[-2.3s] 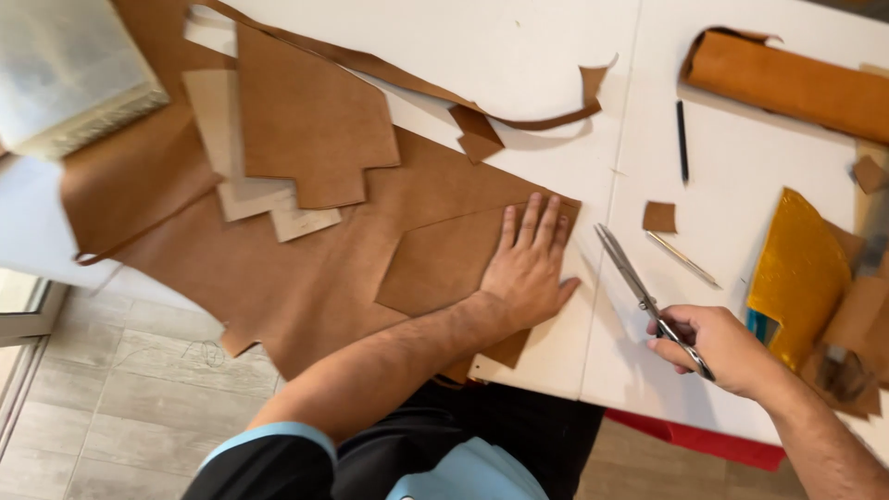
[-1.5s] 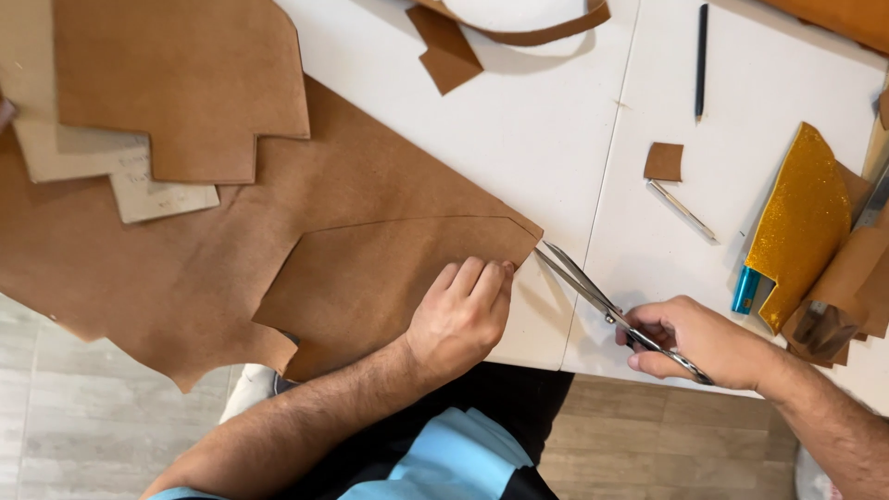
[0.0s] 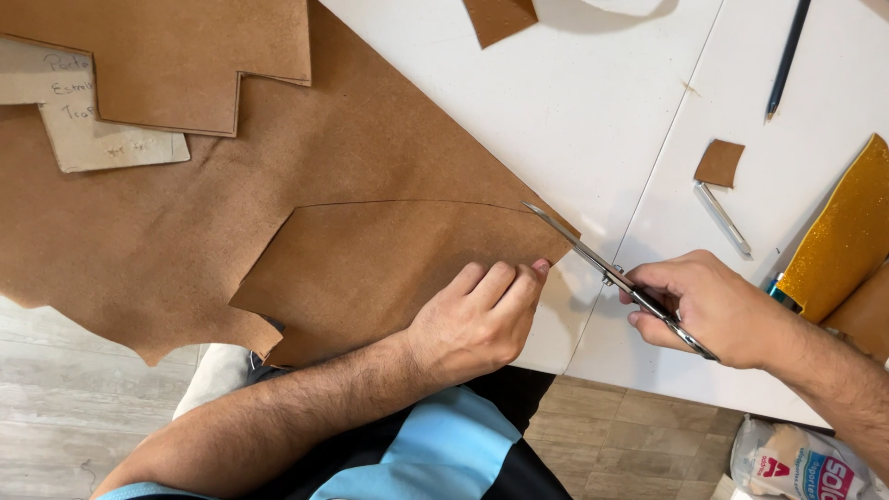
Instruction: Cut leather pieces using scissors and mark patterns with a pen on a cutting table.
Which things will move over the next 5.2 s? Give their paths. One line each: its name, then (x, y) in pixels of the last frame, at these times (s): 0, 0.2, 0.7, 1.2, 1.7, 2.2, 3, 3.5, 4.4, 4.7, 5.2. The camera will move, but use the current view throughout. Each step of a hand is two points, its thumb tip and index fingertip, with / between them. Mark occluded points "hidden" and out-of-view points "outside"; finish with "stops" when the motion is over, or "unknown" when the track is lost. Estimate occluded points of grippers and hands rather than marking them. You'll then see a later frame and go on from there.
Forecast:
metal scissors with black handles: (618, 278) (620, 283) (623, 282) (611, 267) (616, 273) (600, 257) (602, 259) (596, 237) (608, 219) (614, 219) (626, 225)
left hand: (534, 276)/(541, 260) (538, 271)/(537, 266) (536, 274)/(537, 267) (539, 279)/(541, 264) (538, 273)/(538, 270) (541, 281)/(544, 267) (538, 277)/(542, 263) (536, 278)/(534, 268) (537, 287)/(534, 285) (531, 290)/(536, 283) (536, 292)/(532, 295)
right hand: (635, 318)/(630, 310) (638, 321)/(638, 318) (643, 324)/(634, 315) (632, 310)/(616, 295) (634, 310)/(644, 309) (620, 300)/(608, 283) (630, 293)/(639, 295) (637, 272)/(642, 270) (662, 242)/(642, 239) (665, 245)/(691, 243) (675, 250)/(676, 252)

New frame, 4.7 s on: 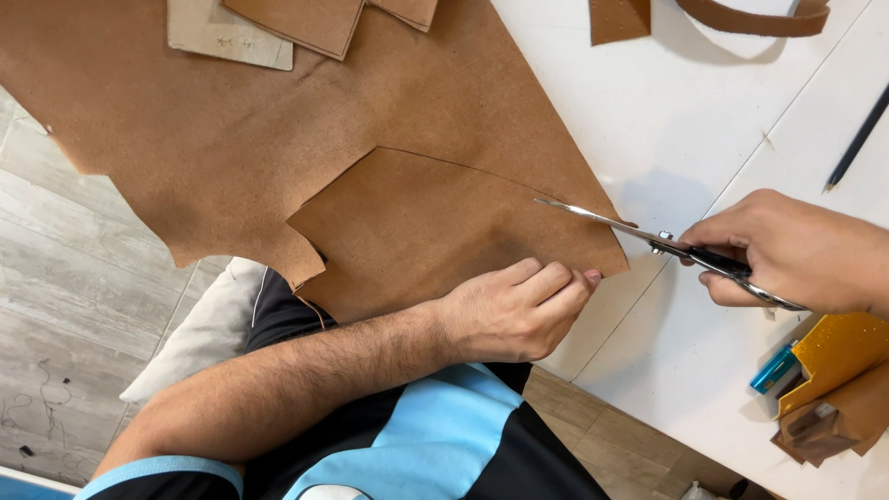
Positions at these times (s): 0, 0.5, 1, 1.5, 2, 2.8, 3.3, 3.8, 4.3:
metal scissors with black handles: (660, 242) (667, 251) (659, 248) (663, 243) (646, 236) (635, 227) (637, 223) (615, 211) (611, 211)
left hand: (582, 280)/(589, 275) (588, 283)/(579, 286) (591, 286)/(578, 287) (587, 285)/(577, 287) (587, 287)/(578, 289) (585, 289)/(586, 285) (584, 287)/(577, 292) (585, 294)/(579, 294) (585, 302)/(586, 291)
right hand: (705, 277)/(731, 281) (711, 285)/(711, 287) (701, 288)/(679, 271) (706, 278)/(680, 268) (688, 276)/(667, 260) (671, 268)/(670, 257) (684, 260)/(677, 255) (666, 252)/(679, 243) (658, 251)/(643, 245)

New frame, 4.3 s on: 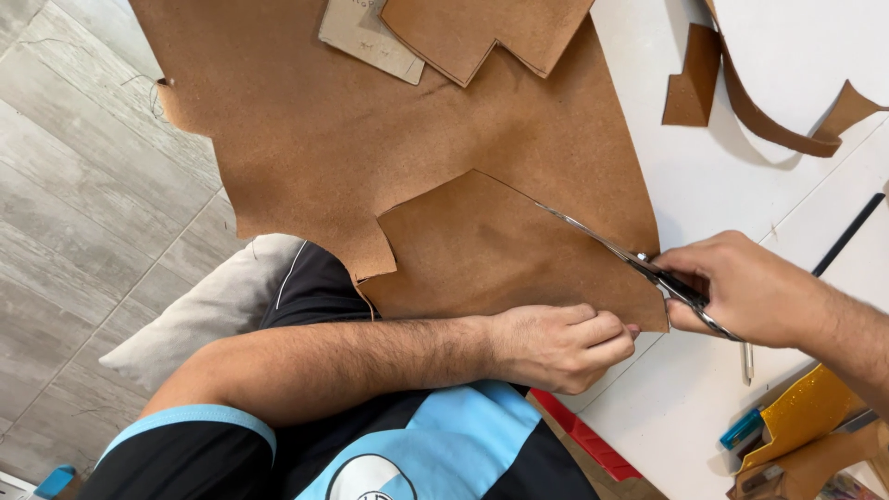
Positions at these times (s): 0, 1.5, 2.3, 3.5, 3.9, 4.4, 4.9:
metal scissors with black handles: (639, 264) (632, 257) (617, 245) (608, 241) (588, 233) (604, 234) (588, 224)
large brown leather sheet: (400, 128) (390, 130) (385, 129) (383, 131) (384, 136) (391, 134) (380, 140)
left hand: (626, 339)/(623, 330) (623, 347)/(620, 340) (620, 349)/(619, 340) (618, 350)/(616, 340) (613, 354)/(628, 341) (619, 351)/(626, 341) (609, 351)/(612, 355)
right hand: (676, 306)/(662, 299) (672, 294)/(664, 290) (663, 281)/(657, 281) (647, 278)/(627, 261) (617, 274)/(600, 246) (643, 267)/(625, 254) (628, 256)/(614, 248)

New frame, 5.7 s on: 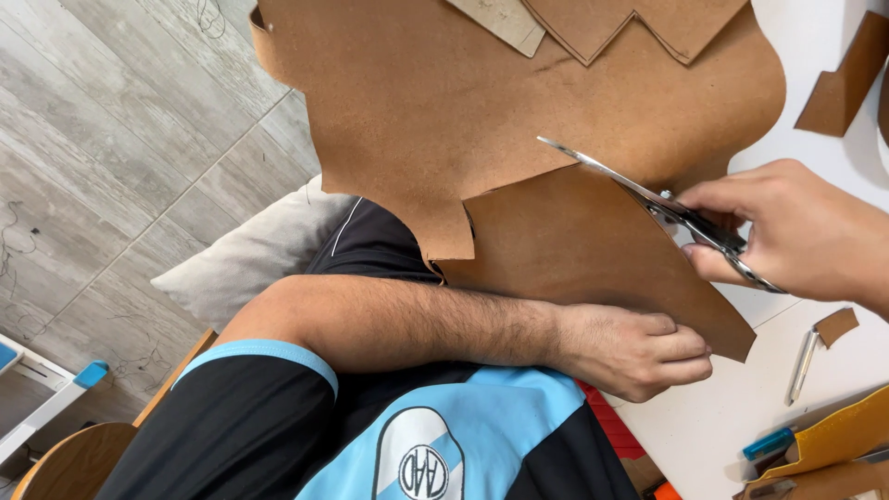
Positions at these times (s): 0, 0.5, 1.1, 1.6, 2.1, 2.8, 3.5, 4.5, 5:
metal scissors with black handles: (660, 203) (650, 193) (712, 222) (808, 319) (801, 313) (811, 313) stops
large brown leather sheet: (503, 106) (503, 104) (482, 81) stops
brown leather pattern piece: (589, 250) (591, 249) (594, 249) (577, 233) (851, 242) outside outside outside outside
brown leather pattern piece: (622, 14) (622, 14) (622, 14) (622, 14) (622, 14) (622, 14) hidden outside outside
beige cardboard template: (506, 19) (506, 19) (506, 19) (506, 19) (506, 19) (506, 19) (506, 19) (506, 19) outside
left hand: (680, 356)/(676, 360) (683, 359)/(680, 360) (689, 365)/(694, 354) (718, 355)/(719, 340) outside outside outside outside outside
right hand: (698, 254)/(677, 221) (693, 239)/(670, 208) (751, 276)/(742, 252) (759, 355)/(824, 331) (757, 363)/(821, 344) (731, 365)/(763, 368) (763, 386)/(795, 390) (781, 404)/(834, 415) (736, 366)/(750, 357)

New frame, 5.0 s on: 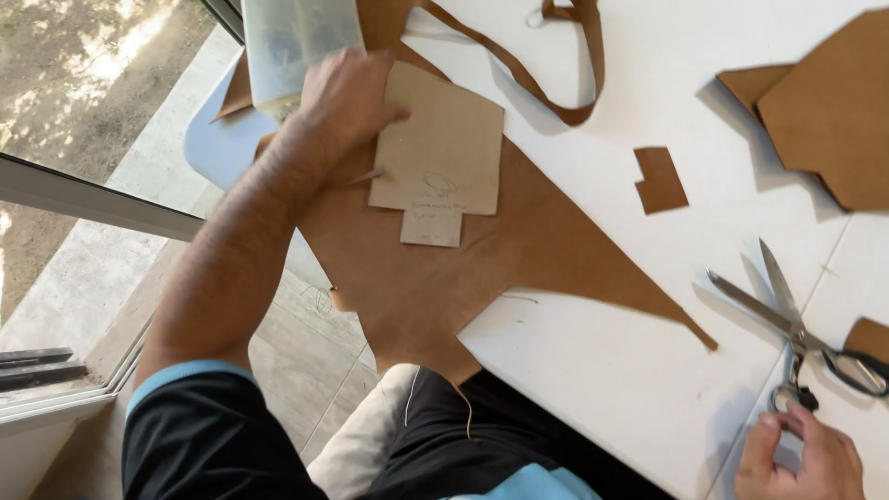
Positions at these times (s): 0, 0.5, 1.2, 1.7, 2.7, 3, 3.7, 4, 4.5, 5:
beige cardboard template: (439, 150) (465, 149) outside outside outside stops
left hand: (407, 115)/(384, 76) (439, 143)/(413, 77) (525, 264)/(547, 188) (520, 245)/(518, 174) (626, 267)/(607, 196) (617, 262)/(601, 197) (605, 265)/(594, 195) (621, 260)/(603, 196) (620, 264)/(606, 198) (611, 260)/(596, 196)
right hand: (778, 415)/(790, 402) (765, 415)/(770, 404) outside outside outside outside outside outside outside outside

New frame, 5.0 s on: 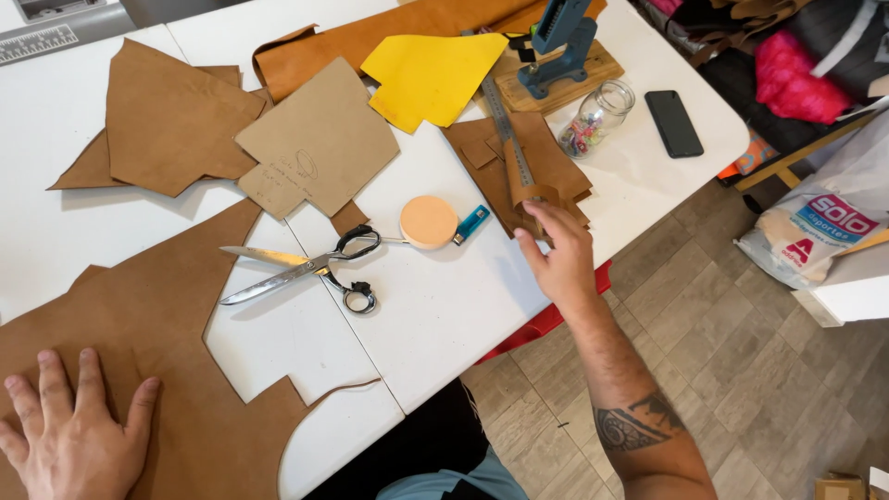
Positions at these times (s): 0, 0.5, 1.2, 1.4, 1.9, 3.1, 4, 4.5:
yellow glitter foam template: (431, 76) (431, 76) (431, 76) (431, 76) (442, 69) (313, 45) (332, 153) (332, 153)
rolled orange leather: (410, 24) (410, 24) (410, 24) outside outside outside (143, 207) (159, 212)
left hand: (152, 380)/(84, 354) (155, 377)/(88, 351) (154, 378)/(82, 347) (158, 388)/(85, 354) (161, 378)/(88, 346) (127, 339)/outside (72, 293)/(20, 285) (61, 301)/(15, 290)
right hand: (520, 229)/(524, 204) (552, 186)/(560, 163) (401, 18)/outside (402, 6)/(446, 2) (401, 18)/outside outside (356, 143)/(351, 117) (454, 38)/(465, 44)

